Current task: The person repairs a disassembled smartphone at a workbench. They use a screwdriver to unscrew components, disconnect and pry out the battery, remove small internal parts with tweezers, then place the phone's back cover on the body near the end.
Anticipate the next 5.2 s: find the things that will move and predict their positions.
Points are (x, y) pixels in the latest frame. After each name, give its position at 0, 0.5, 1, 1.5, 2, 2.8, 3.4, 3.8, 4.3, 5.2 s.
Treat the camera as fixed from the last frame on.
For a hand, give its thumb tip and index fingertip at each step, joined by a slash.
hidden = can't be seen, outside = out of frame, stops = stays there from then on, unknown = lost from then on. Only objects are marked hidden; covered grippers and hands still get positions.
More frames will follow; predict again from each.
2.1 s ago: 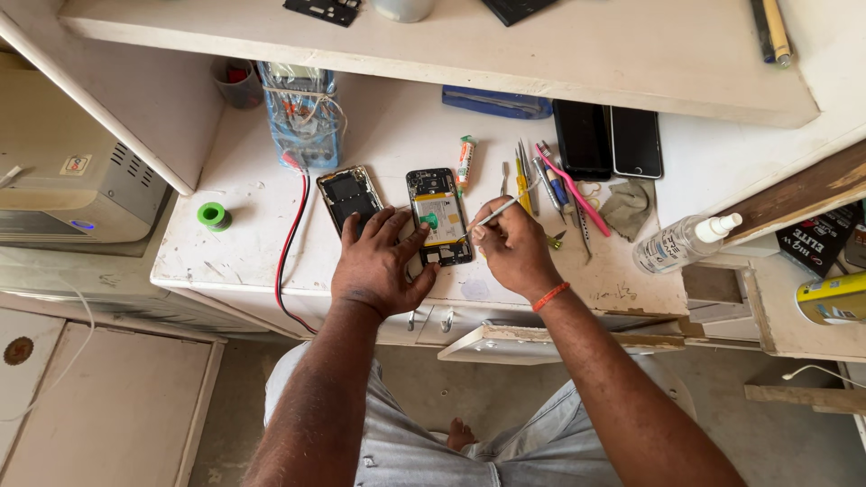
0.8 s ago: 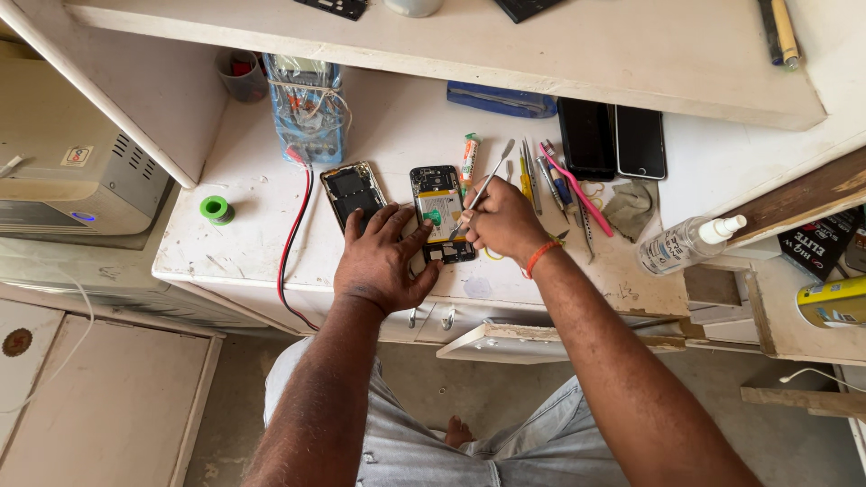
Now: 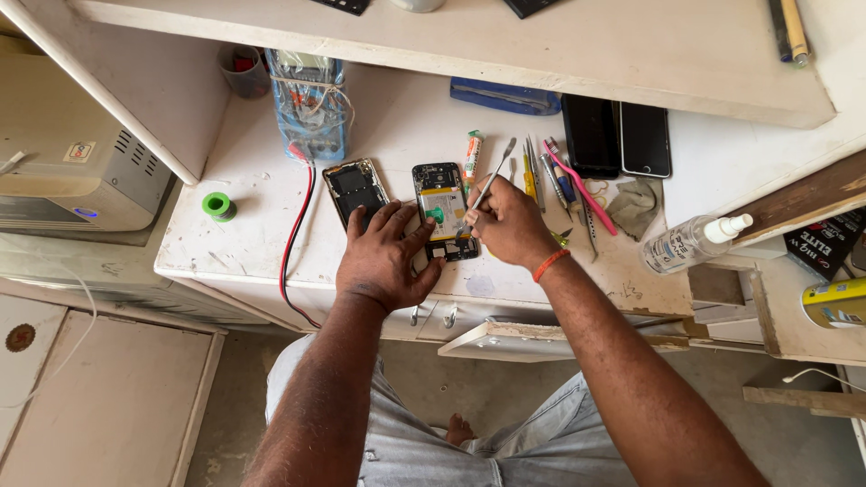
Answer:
opened smartphone body with battery: (445, 212) (436, 212) (435, 218) (437, 241) (449, 248) (439, 265) (435, 277) (456, 254) (468, 248) (465, 250)
metal pry spudger: (486, 188) (465, 178) (462, 181) (456, 200) (522, 236) (502, 269) stops
lime-green precision screwdriver: (560, 239) (560, 239) (560, 239) (560, 239) (560, 239) (563, 293) (577, 324) (606, 277) (559, 300) (554, 292)
left hand: (437, 264)/(429, 221) (428, 269)/(420, 225) (426, 277)/(419, 231) (429, 299)/(421, 252) (440, 308)/(431, 256) (429, 333)/(418, 274) (425, 350)/(415, 285) (448, 314)/(438, 260) (460, 309)/(448, 258) (458, 310)/(447, 259)
right hand: (470, 213)/(474, 202) (458, 206)/(457, 199) (450, 197)/(457, 215) (453, 234)/(449, 226) (522, 265)/(532, 251) (563, 283)/(580, 274) (564, 302)/(588, 315) (555, 243)/(575, 234) (519, 260)/(531, 230) (505, 260)/(516, 232)

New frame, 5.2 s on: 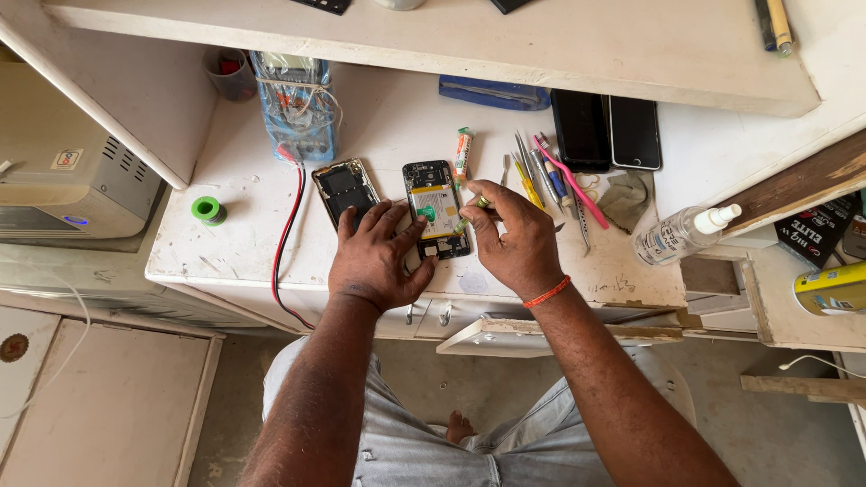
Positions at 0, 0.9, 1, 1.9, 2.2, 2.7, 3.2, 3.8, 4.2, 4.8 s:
lime-green precision screwdriver: (476, 207) (455, 211) (453, 208) (466, 203) (469, 204) (473, 202) (472, 204) (479, 197) stops
right hand: (462, 210)/(471, 185) (457, 216)/(446, 179) (450, 217)/(441, 184) (456, 215)/(461, 166) (461, 213)/(465, 168) (470, 206)/(474, 159) (461, 215)/(462, 170) (469, 210)/(476, 164) (472, 206)/(477, 161) (479, 202)/(486, 156)

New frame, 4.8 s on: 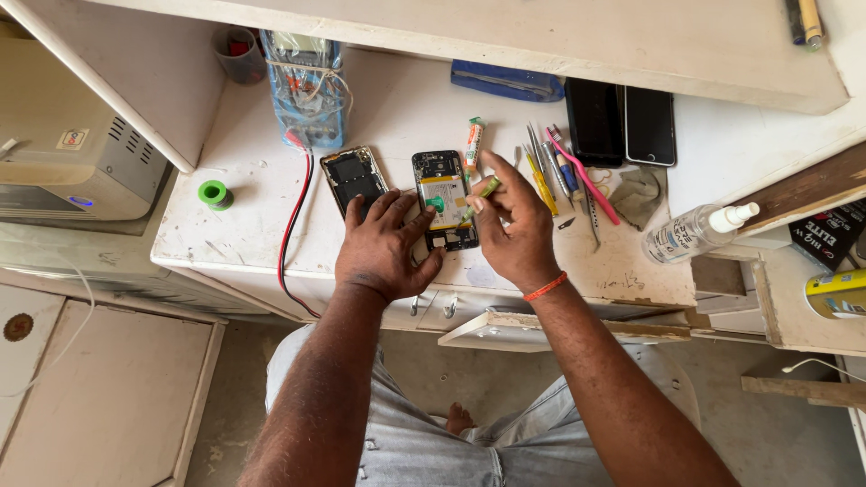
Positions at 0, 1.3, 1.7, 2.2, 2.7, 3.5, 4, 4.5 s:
opened smartphone body with battery: (445, 202) (436, 198) (435, 196) (438, 196) (430, 195) (424, 197) stops
lime-green precision screwdriver: (480, 199) (520, 197) (517, 190) (536, 188) (460, 226) (445, 215) (450, 218) (458, 229)
small black speaker module: (451, 238) (451, 238) (451, 238) (451, 238) (451, 238) (451, 238) (451, 238) (431, 236)
left hand: (437, 254)/(428, 209) (427, 251)/(419, 205) (426, 250)/(418, 205) (429, 250)/(420, 205) (423, 253)/(414, 204) (418, 254)/(408, 206) stops
right hand: (476, 200)/(484, 154) (521, 193)/(542, 167) (516, 191)/(543, 154) (521, 190)/(530, 148) (451, 253)/(453, 220) (448, 252)/(451, 216) (447, 254)/(451, 217) (450, 254)/(443, 223)

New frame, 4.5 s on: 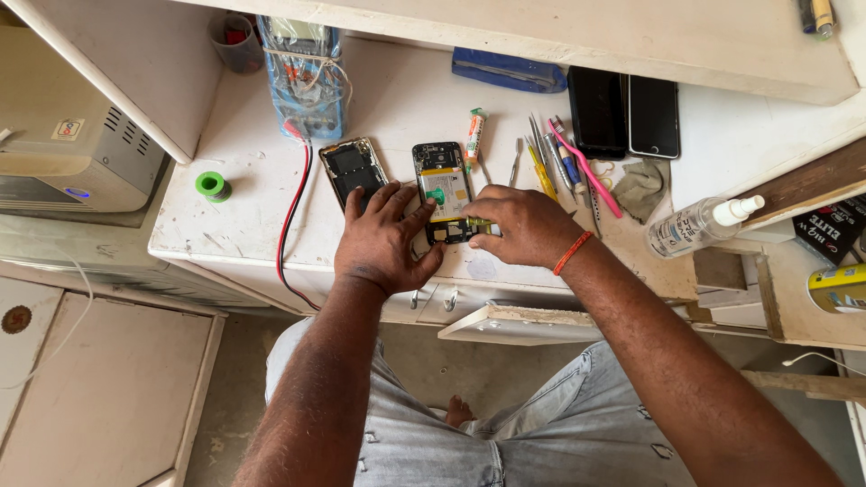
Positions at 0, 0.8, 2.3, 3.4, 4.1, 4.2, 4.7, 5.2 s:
lime-green precision screwdriver: (480, 223) (490, 219) (548, 193) (501, 222) (487, 214) (483, 213) (473, 210) (473, 203)
small black speaker module: (452, 230) (455, 215) (537, 174) (490, 195) stops
right hand: (473, 247)/(466, 217) (483, 238)/(480, 212) (535, 195)/(554, 181) (488, 227)/(492, 216) (473, 222)/(496, 230) stops

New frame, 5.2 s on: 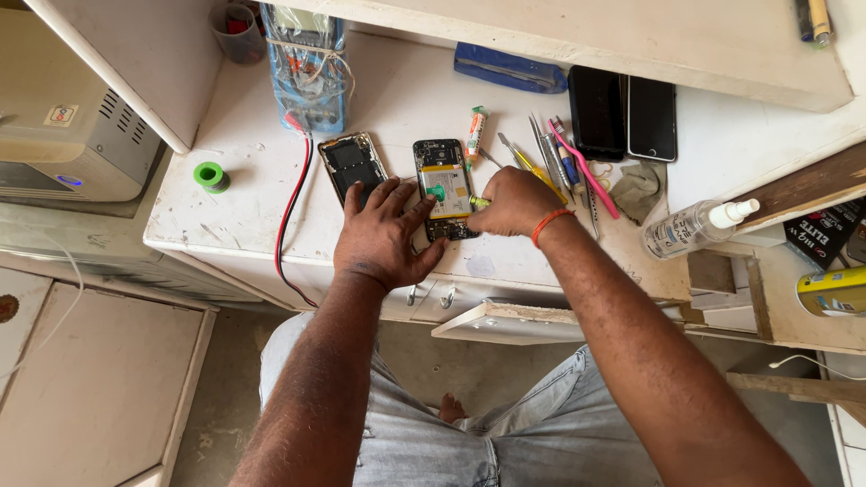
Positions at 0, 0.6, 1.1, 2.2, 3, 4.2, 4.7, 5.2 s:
opened smartphone body with battery: (445, 189) (444, 190) (443, 189) (443, 190) (444, 186) (423, 192) (405, 186) (420, 218)
black phone back cover with gold rim: (353, 169) (353, 169) (353, 169) (353, 169) (353, 169) (351, 180) (328, 172) (331, 175)
lime-green precision screwdriver: (478, 203) (469, 199) (461, 197) (496, 205) (540, 186) (514, 231) (512, 228) (511, 225)
left hand: (441, 244)/(427, 197) (441, 244)/(427, 198) (441, 245)/(429, 198) (440, 245)/(425, 198) (438, 239)/(426, 193) (432, 240)/(412, 191) (382, 230)/(398, 169) (394, 232)/(426, 186)
right hand: (478, 226)/(498, 224) (475, 229)/(493, 221) (471, 230)/(485, 208) (486, 230)/(494, 228) (556, 154)/(534, 182) (508, 232)/(525, 249) (509, 224)/(522, 239) (509, 222)/(524, 238)

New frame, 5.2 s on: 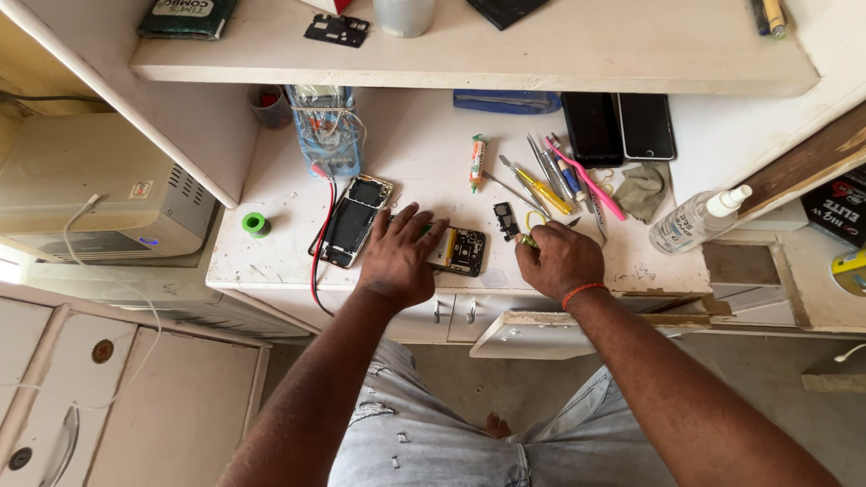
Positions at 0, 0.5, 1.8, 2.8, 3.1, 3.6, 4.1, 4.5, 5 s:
lime-green precision screwdriver: (525, 241) (537, 245) (497, 226) (491, 226) (493, 224) (480, 227) (481, 220) (481, 228) (474, 236)
left hand: (418, 263)/(441, 217) (430, 261)/(420, 211) (444, 257)/(428, 218) stops
right hand: (522, 239)/(539, 251) (526, 238)/(548, 250) (477, 234)/(483, 196) (473, 236)/(474, 198) (470, 240)/(482, 200) (470, 241)/(464, 197) (473, 234)/(467, 191) (471, 243)/(465, 199) (461, 251)/(455, 207)

